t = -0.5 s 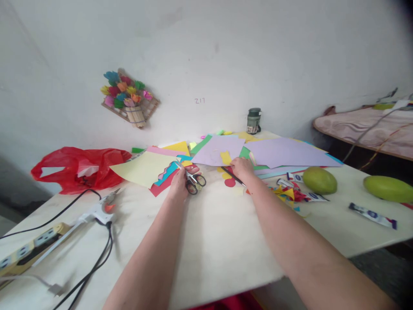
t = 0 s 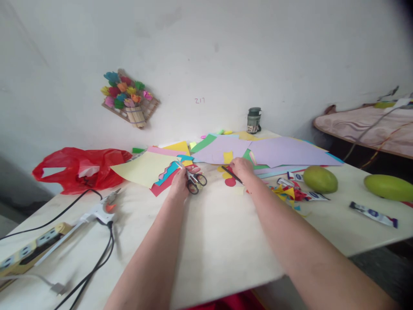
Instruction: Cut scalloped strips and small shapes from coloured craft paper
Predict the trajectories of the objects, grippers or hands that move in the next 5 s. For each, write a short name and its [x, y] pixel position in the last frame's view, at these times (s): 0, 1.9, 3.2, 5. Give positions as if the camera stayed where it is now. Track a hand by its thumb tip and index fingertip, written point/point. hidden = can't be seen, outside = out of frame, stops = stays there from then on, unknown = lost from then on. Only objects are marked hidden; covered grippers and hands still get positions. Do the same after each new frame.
yellow paper scrap: [228, 158] [187, 162] [170, 167] hidden
left hand: [184, 165]/[192, 168] [180, 159]/[186, 162] [164, 167]/[170, 169] unknown
right hand: [232, 164]/[232, 165] [205, 170]/[203, 168] [188, 183]/[190, 186] [185, 173]/[193, 182]

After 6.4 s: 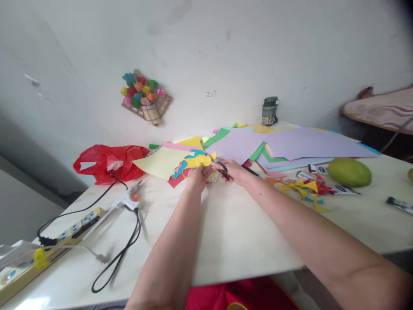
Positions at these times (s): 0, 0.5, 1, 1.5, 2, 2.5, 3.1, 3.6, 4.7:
black-handled scissors: [219, 167] [223, 163] [225, 163] [225, 165] [227, 161] [225, 165] [226, 163] [229, 164] [235, 166]
yellow paper scrap: [199, 160] [205, 159] [206, 160] [204, 162] [206, 160] [208, 162] [207, 163] [205, 164] [213, 168]
left hand: [202, 163]/[203, 160] [201, 161]/[203, 160] [207, 162]/[207, 160] [206, 164]/[203, 161] [209, 163]/[200, 156] [212, 163]/[207, 163] [213, 164]/[208, 164] [211, 164]/[207, 165] [214, 168]/[210, 171]
right hand: [210, 164]/[217, 171] [214, 162]/[223, 167] [217, 164]/[225, 169] [218, 169]/[227, 170] [221, 157]/[226, 166] [219, 159]/[222, 168] [218, 164]/[226, 168] [221, 166]/[230, 168] [227, 170]/[235, 170]

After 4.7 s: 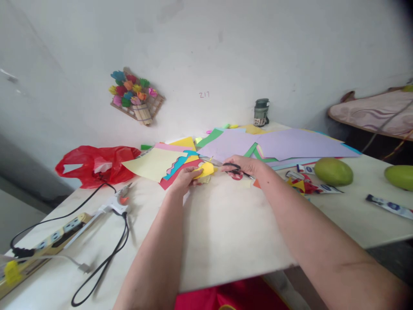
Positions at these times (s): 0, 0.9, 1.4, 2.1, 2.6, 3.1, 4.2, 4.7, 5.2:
black-handled scissors: [226, 167] [227, 166] [224, 166] [212, 169] [213, 170] [213, 170] [211, 170] [210, 172] [209, 174]
yellow paper scrap: [205, 170] [199, 167] [197, 161] [197, 160] [197, 160] [197, 160] [197, 162] [197, 166] [195, 172]
left hand: [206, 169]/[202, 173] [195, 168]/[192, 168] [194, 164]/[193, 164] [197, 163]/[195, 162] [196, 164]/[196, 163] [195, 164]/[195, 162] [193, 166]/[193, 163] [193, 166]/[192, 164] [195, 169]/[194, 166]
right hand: [219, 171]/[226, 171] [221, 168]/[227, 173] [220, 165]/[223, 173] [205, 170]/[213, 175] [205, 171]/[213, 175] [205, 172]/[214, 175] [207, 176]/[214, 175] [203, 176]/[213, 178] [201, 179]/[211, 179]

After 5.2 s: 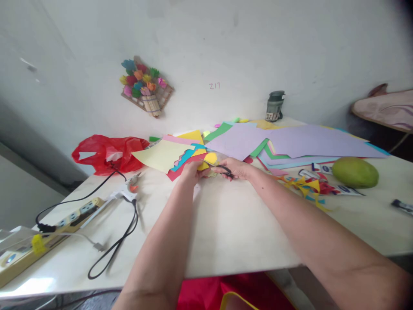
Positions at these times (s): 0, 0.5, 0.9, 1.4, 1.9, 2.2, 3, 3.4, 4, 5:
black-handled scissors: [217, 167] [221, 161] [222, 151] [207, 158] [204, 162] [204, 162] [205, 158] [212, 159] [213, 156] [241, 140]
yellow paper scrap: [203, 165] [198, 161] [202, 151] [199, 152] [201, 152] [200, 152] [204, 151] [205, 151] hidden [203, 167]
round yellow paper cutout: [211, 158] [213, 167] stops
left hand: [202, 161]/[202, 159] [198, 159]/[196, 161] [208, 151]/[205, 154] [206, 148]/[210, 154] [199, 155]/[204, 156] [198, 156]/[203, 156] [202, 150]/[206, 154] [209, 152]/[215, 155] [208, 149]/[215, 149] [218, 150]/[218, 152]
right hand: [209, 172]/[219, 172] [215, 161]/[219, 166] [213, 157]/[218, 155] [210, 166]/[205, 159] [227, 171]/[217, 168] [222, 167]/[217, 168] [250, 155]/[245, 156] [266, 160]/[265, 159] [224, 158]/[227, 158] [235, 141]/[237, 142]

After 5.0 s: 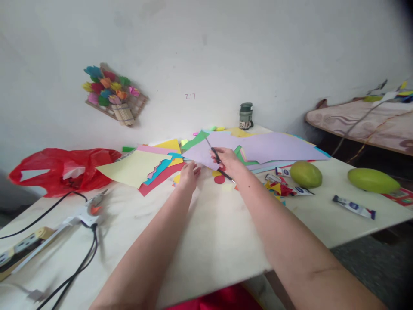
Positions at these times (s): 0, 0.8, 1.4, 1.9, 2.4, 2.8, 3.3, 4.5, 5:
black-handled scissors: [213, 151] [225, 146] [211, 160] [208, 160] [204, 166] [202, 167] [208, 170] [201, 172] [204, 173]
small lavender paper sheet: [208, 150] [204, 146] [191, 154] [189, 151] [189, 156] [189, 155] [185, 155] stops
left hand: [193, 161]/[193, 163] [196, 145]/[192, 147] [179, 166]/[177, 165] [170, 161]/[168, 158] [174, 169]/[171, 163] [180, 171]/[175, 163] [178, 168]/[173, 162] [180, 168]/[177, 162] [173, 165]/[171, 163]
right hand: [208, 152]/[209, 152] [218, 144]/[220, 147] [202, 159]/[209, 163] [200, 160]/[205, 163] [195, 168]/[203, 172] [193, 167]/[202, 174] [201, 169]/[208, 178] [193, 174]/[201, 178] [198, 178]/[205, 179]

